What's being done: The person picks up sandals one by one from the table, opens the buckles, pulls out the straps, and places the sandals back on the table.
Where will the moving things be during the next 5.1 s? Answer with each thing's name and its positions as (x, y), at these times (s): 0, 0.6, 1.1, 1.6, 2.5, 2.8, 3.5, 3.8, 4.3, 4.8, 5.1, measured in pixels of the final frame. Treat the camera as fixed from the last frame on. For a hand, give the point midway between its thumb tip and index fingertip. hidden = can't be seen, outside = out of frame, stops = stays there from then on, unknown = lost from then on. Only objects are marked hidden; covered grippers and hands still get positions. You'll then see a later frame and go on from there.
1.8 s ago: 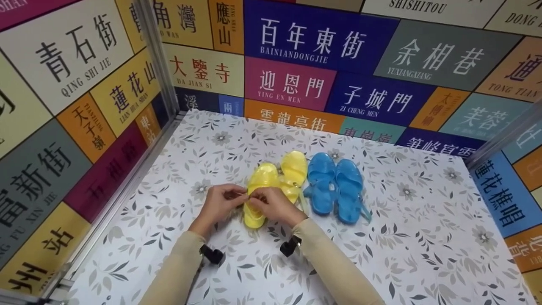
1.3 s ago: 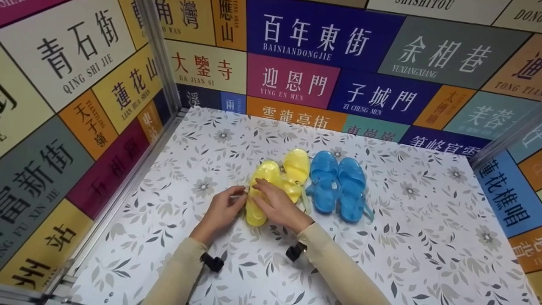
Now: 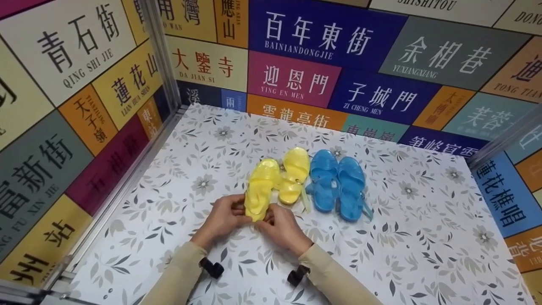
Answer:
yellow sandal: (262, 188) (262, 181) (263, 173) (265, 169) stops
left hand: (257, 204) (257, 195) (258, 185) (262, 180) (261, 189) (272, 204) (293, 198) stops
right hand: (265, 215) (263, 205) (265, 197) (266, 197) (275, 206) (285, 208) (304, 198) stops

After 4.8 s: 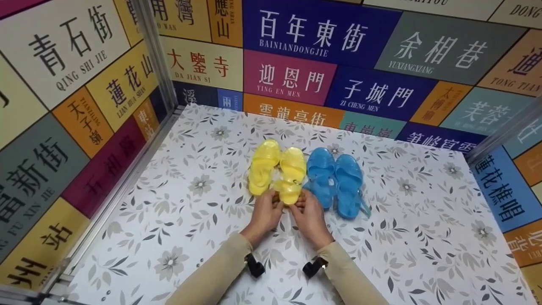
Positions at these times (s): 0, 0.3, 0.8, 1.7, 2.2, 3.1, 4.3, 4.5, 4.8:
yellow sandal: (291, 175) (291, 176) (292, 176) (293, 171) (289, 181) (286, 193) stops
left hand: (287, 195) (287, 197) (289, 198) (289, 196) (288, 208) (284, 214) (299, 197) stops
right hand: (300, 193) (299, 194) (301, 192) (302, 191) (300, 200) (300, 210) (304, 202) stops

